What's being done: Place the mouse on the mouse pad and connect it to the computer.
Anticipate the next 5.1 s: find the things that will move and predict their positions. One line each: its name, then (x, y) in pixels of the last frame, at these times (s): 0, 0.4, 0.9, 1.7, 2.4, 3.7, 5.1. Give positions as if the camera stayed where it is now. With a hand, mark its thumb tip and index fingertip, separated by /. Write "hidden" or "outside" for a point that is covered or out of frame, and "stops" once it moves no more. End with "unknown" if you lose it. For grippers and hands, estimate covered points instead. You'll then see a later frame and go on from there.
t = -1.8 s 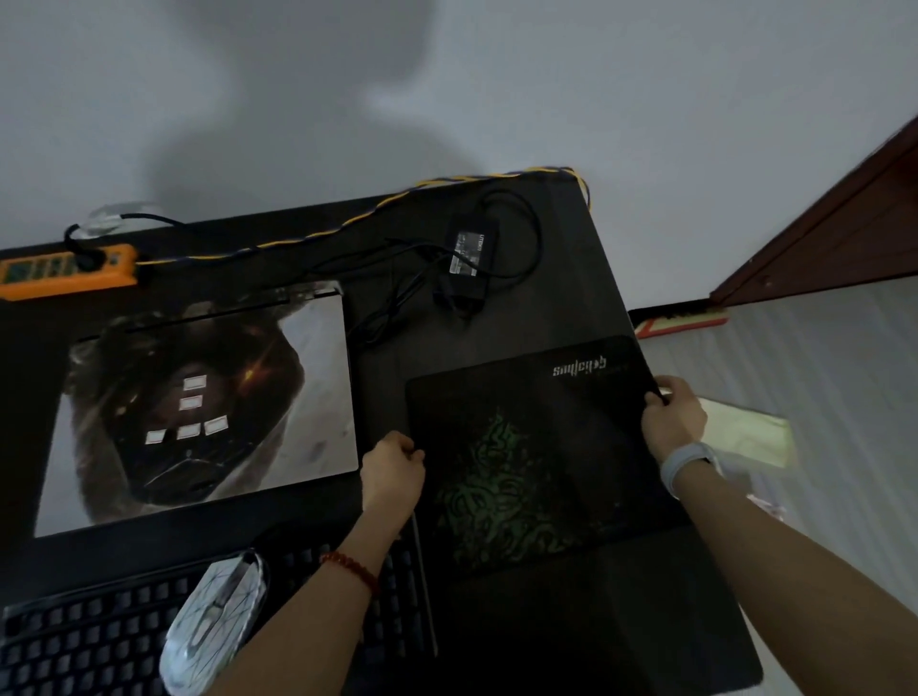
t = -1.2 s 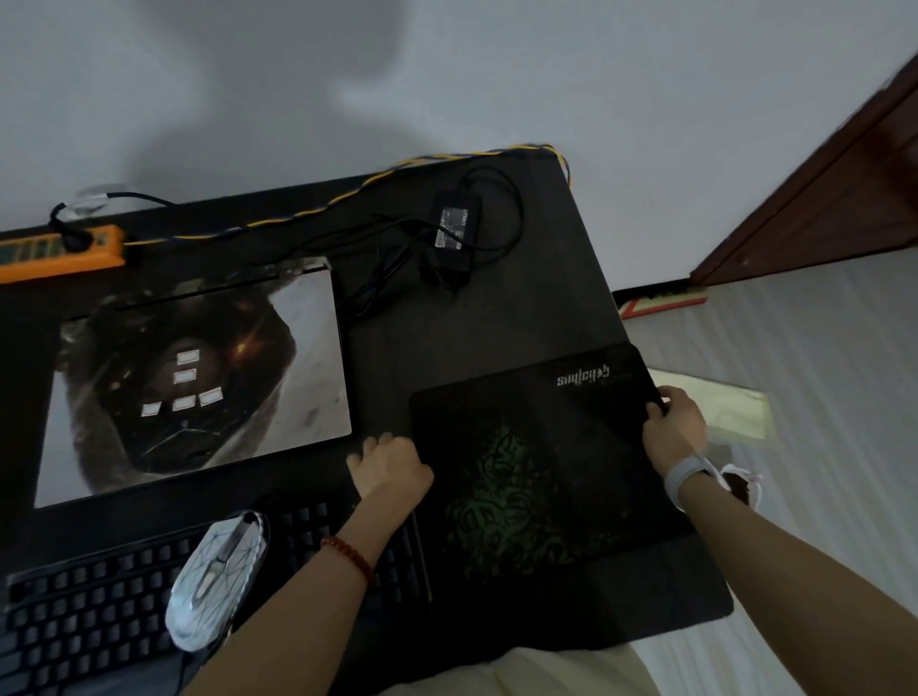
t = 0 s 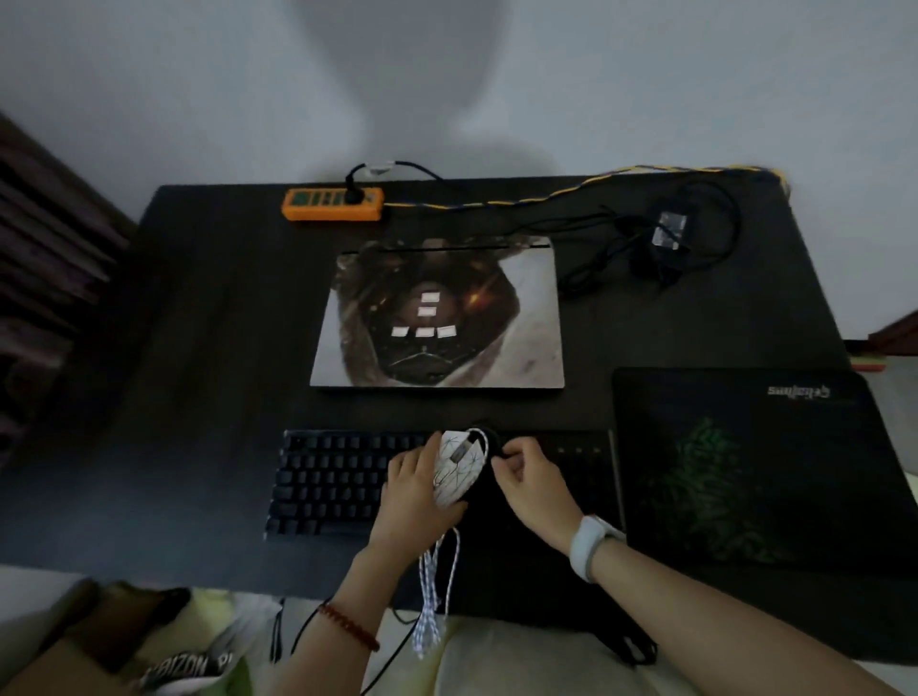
white wired mouse: (458, 466) (443, 467) (396, 456) (366, 420) (398, 400) (751, 429) (755, 456)
black keyboard USB cable: (394, 649) (478, 440) (354, 595) stops
left hand: (463, 503)/(433, 429) (460, 486)/(432, 429) (414, 453)/(405, 406) (376, 403)/(387, 370) (404, 382)/(416, 344) (752, 410)/(704, 388) (616, 350)/(610, 347)
right hand: (491, 456)/(499, 449) (493, 442)/(477, 444) (482, 412)/(492, 386) (462, 416)/(441, 411) (514, 312)/(505, 316) outside (721, 345)/(712, 345)

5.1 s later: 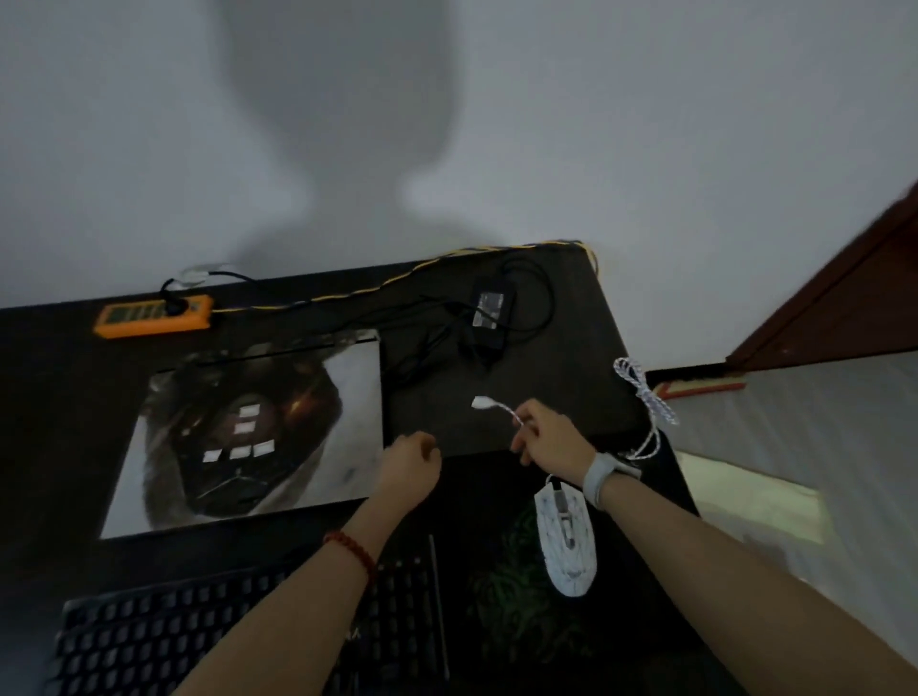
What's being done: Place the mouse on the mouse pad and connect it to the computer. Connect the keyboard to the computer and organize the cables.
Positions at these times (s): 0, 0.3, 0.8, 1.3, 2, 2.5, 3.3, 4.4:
black keyboard: (237, 631) (237, 631) (237, 631) (237, 631) (237, 631) (237, 631) (239, 647) (201, 636)
left hand: (429, 446)/(430, 441) (373, 449)/(375, 429) (370, 427)/(361, 397) (371, 426)/(361, 402) (372, 427)/(364, 403) (260, 596)/(247, 569) outside outside
right hand: (523, 428)/(512, 431) (482, 466)/(487, 441) (417, 408)/(417, 399) (405, 413)/(403, 402) (397, 412)/(393, 397) (332, 605)/(326, 566) outside/(212, 608) outside/(143, 582)

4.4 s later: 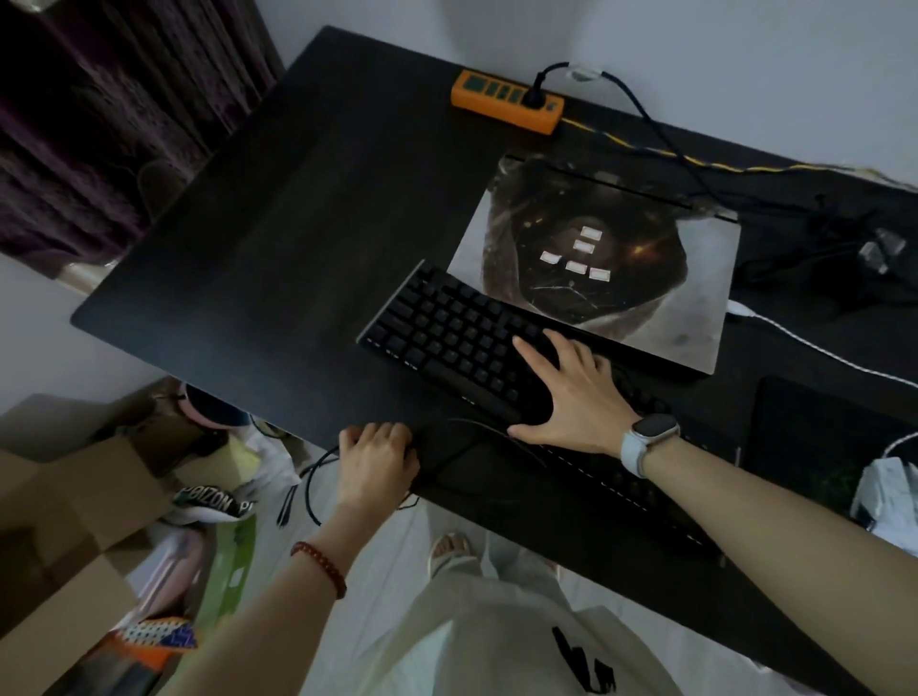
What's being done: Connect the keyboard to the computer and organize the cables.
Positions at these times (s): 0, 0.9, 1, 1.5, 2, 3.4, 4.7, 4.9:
black keyboard: (542, 402) (570, 413) (568, 411) (515, 437) (547, 426) (446, 267) stops
black keyboard USB cable: (337, 456) (347, 469) (383, 413) (306, 283) (356, 286) (263, 202) outside outside
left hand: (405, 456)/(400, 455) (425, 480)/(427, 472) (400, 425)/(401, 428) (342, 295)/(340, 302) (378, 307)/(360, 318) (283, 232)/(274, 224) outside outside
right hand: (508, 429)/(516, 333) (522, 403)/(549, 318) (521, 405)/(545, 316) (513, 503)/(479, 402) (489, 469)/(490, 382) (406, 264)/(405, 258) outside outside

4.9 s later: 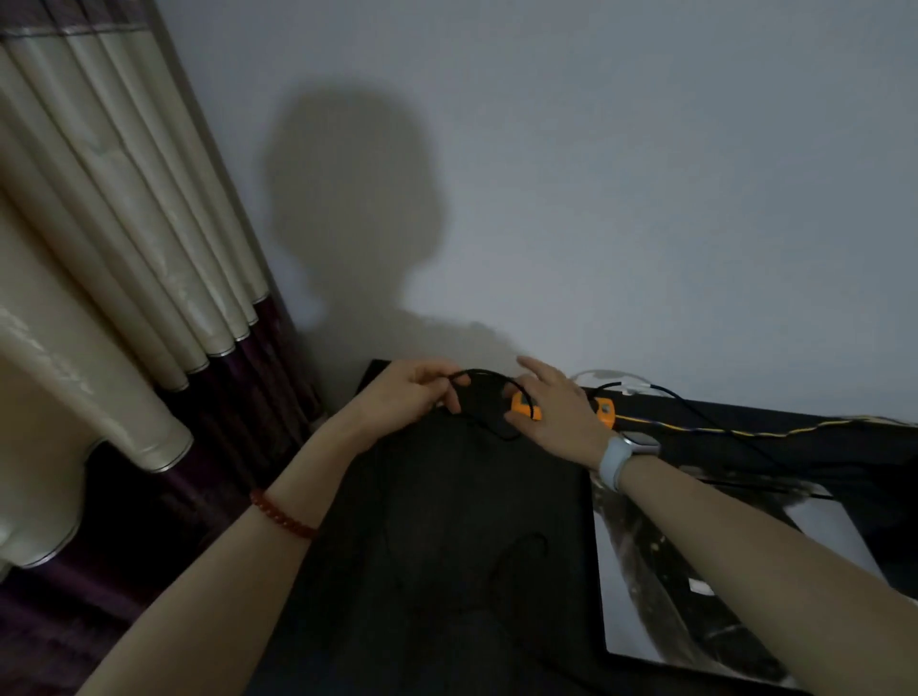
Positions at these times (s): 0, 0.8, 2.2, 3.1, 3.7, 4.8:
black keyboard USB cable: (480, 373) (523, 458) (481, 535) (488, 540) (487, 541) (496, 559)
left hand: (445, 376)/(469, 380) (498, 458)/(505, 456) (573, 537)/(572, 528) (562, 550)/(560, 539) (565, 550)/(568, 538) (576, 581)/(590, 553)
right hand: (507, 410)/(507, 381) (544, 452)/(544, 460) (616, 555)/(614, 529) (626, 559)/(633, 537) stops

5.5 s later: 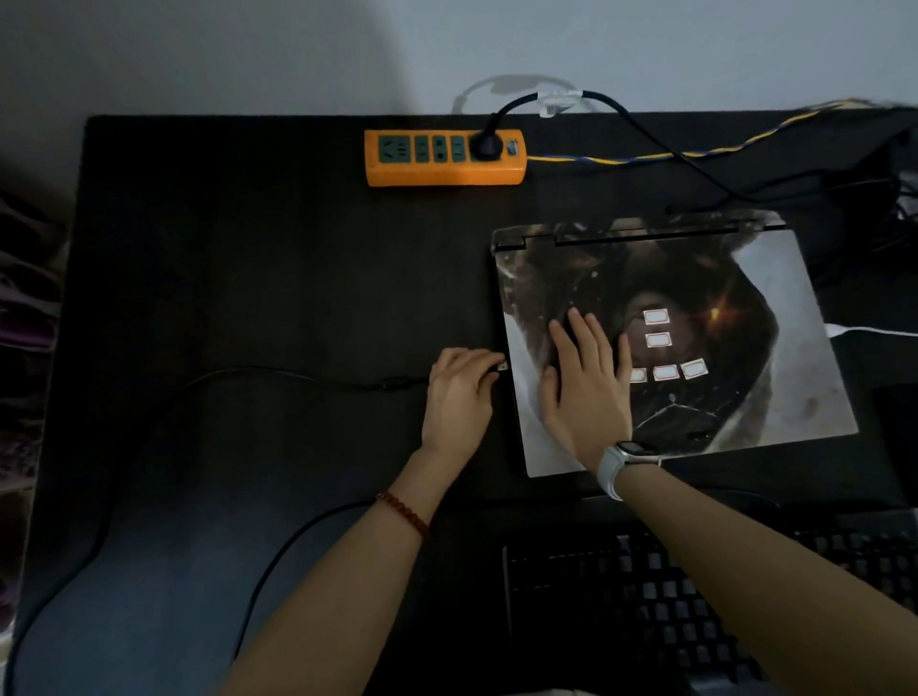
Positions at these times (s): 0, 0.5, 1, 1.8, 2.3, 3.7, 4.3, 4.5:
black keyboard USB cable: (384, 385) (390, 375) (373, 380) (375, 376) (264, 380) (264, 380) hidden hidden
left hand: (489, 371)/(496, 351) (489, 370)/(496, 346) (476, 380)/(474, 350) (477, 374)/(481, 359) (442, 409)/(413, 330) (262, 277)/(207, 169) outside outside
right hand: (549, 368)/(556, 328) (548, 368)/(556, 330) (548, 367)/(554, 330) (547, 368)/(554, 329) (502, 398)/(504, 346) (375, 262)/(375, 222) outside unknown

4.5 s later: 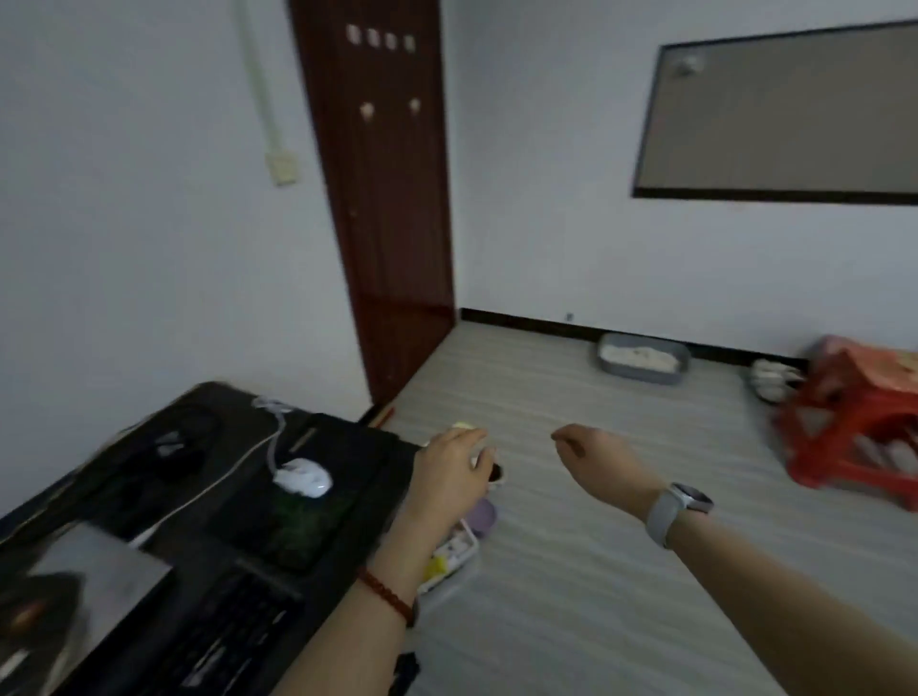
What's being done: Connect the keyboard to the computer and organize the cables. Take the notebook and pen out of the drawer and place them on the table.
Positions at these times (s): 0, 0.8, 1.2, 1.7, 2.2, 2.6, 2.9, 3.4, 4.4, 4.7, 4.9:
left hand: (478, 448)/(475, 431) outside outside outside outside outside outside outside outside outside outside
right hand: (548, 439)/(539, 435) outside outside outside outside outside outside outside outside outside outside

